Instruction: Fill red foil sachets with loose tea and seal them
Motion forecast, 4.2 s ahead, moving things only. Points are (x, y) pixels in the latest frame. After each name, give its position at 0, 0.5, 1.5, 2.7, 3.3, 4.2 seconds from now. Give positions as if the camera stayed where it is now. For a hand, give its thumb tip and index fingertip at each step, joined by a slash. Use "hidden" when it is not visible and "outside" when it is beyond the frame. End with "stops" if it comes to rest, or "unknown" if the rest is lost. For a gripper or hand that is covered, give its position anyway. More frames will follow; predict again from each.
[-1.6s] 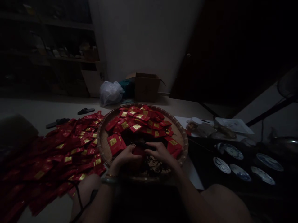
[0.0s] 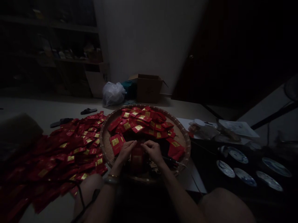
red foil sachet: (118, 144) (118, 144) (118, 144) (117, 143) (133, 138) (137, 137)
right hand: (141, 143)/(142, 147) (143, 143)/(144, 146) (142, 146)/(143, 148) (122, 149)/(123, 150) (142, 136)/(136, 135) (140, 134)/(139, 131)

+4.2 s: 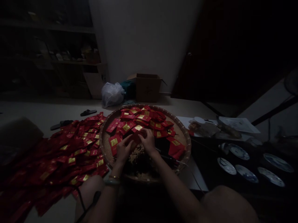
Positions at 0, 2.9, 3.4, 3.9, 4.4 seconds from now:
black handheld heat sealer: (168, 157) (168, 157) (163, 151) (176, 142) (175, 145)
red foil sachet: (136, 138) (142, 154) (141, 150) (140, 150) (138, 150)
left hand: (133, 141)/(133, 135) (146, 158)/(148, 156) (139, 144)/(136, 152) (137, 142)/(134, 152) (137, 140)/(137, 151)
right hand: (139, 134)/(139, 131) (142, 162)/(142, 168) (155, 153)/(154, 141) (170, 145)/(169, 135) (148, 164)/(147, 144)

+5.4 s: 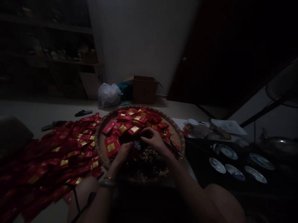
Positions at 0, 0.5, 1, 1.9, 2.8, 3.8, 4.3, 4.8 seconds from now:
left hand: (134, 141)/(133, 150) (128, 139)/(130, 147) (129, 139)/(134, 141) (129, 149)/(133, 151) (132, 149)/(136, 150) (136, 156)/(139, 142) (136, 156)/(139, 152) (139, 155)/(138, 152)
right hand: (141, 138)/(141, 132) (133, 146)/(129, 138) (134, 151)/(133, 152) (148, 171)/(142, 162) (142, 145)/(136, 138) (142, 154)/(140, 153) (146, 142)/(145, 136) (143, 147)/(137, 144)

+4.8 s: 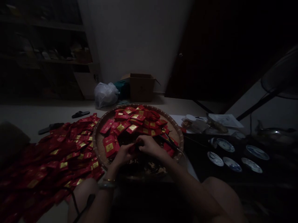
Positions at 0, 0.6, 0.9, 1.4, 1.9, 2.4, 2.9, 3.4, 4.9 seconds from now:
left hand: (138, 154)/(137, 150) (140, 158)/(139, 143) (140, 159)/(138, 141) (138, 156)/(138, 148) (137, 153)/(137, 144) (136, 152)/(135, 148) (136, 151)/(134, 149) (137, 153)/(135, 151) (136, 146)/(135, 143)
right hand: (141, 146)/(136, 143) (135, 147)/(135, 149) (137, 152)/(135, 150) (144, 143)/(141, 143) (139, 151)/(138, 147) (139, 145)/(137, 144) (149, 134)/(147, 133) (137, 147)/(133, 139) (133, 142)/(137, 144)

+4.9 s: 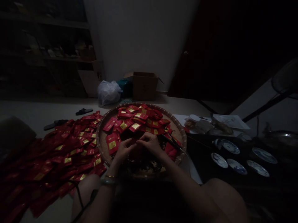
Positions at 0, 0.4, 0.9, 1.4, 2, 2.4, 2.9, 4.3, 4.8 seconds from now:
red foil sachet: (136, 149) (135, 148) (136, 147) (136, 148) (140, 149) (141, 149) (142, 148) (143, 151) (141, 157)
left hand: (139, 144)/(138, 141) (135, 142)/(134, 139) (139, 144)/(138, 140) (140, 148)/(140, 143) (135, 147)/(138, 145) (137, 150)/(139, 149) (139, 148)/(139, 149) (140, 143)/(138, 144) (142, 144)/(140, 146)
right hand: (136, 140)/(139, 142) (136, 141)/(138, 141) (141, 140)/(140, 141) (140, 143)/(140, 144) (146, 146)/(143, 144) (146, 146)/(144, 146) (146, 147)/(146, 145) (144, 142)/(145, 138) (142, 144)/(143, 145)

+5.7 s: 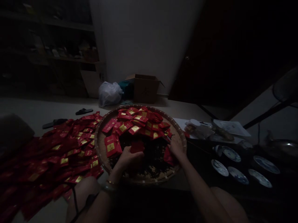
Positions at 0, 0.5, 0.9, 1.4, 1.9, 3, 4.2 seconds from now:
black handheld heat sealer: (162, 148) (148, 149) (147, 148) (148, 149) (148, 147) (149, 147) (160, 152)
red foil sachet: (137, 151) (138, 156) (138, 158) (139, 158) (139, 158) (135, 160) (136, 121)
left hand: (145, 154)/(143, 150) (147, 158)/(145, 154) (146, 159)/(146, 152) (146, 159)/(144, 156) (146, 159)/(144, 156) (143, 153)/(141, 151) (123, 143)/(124, 141)

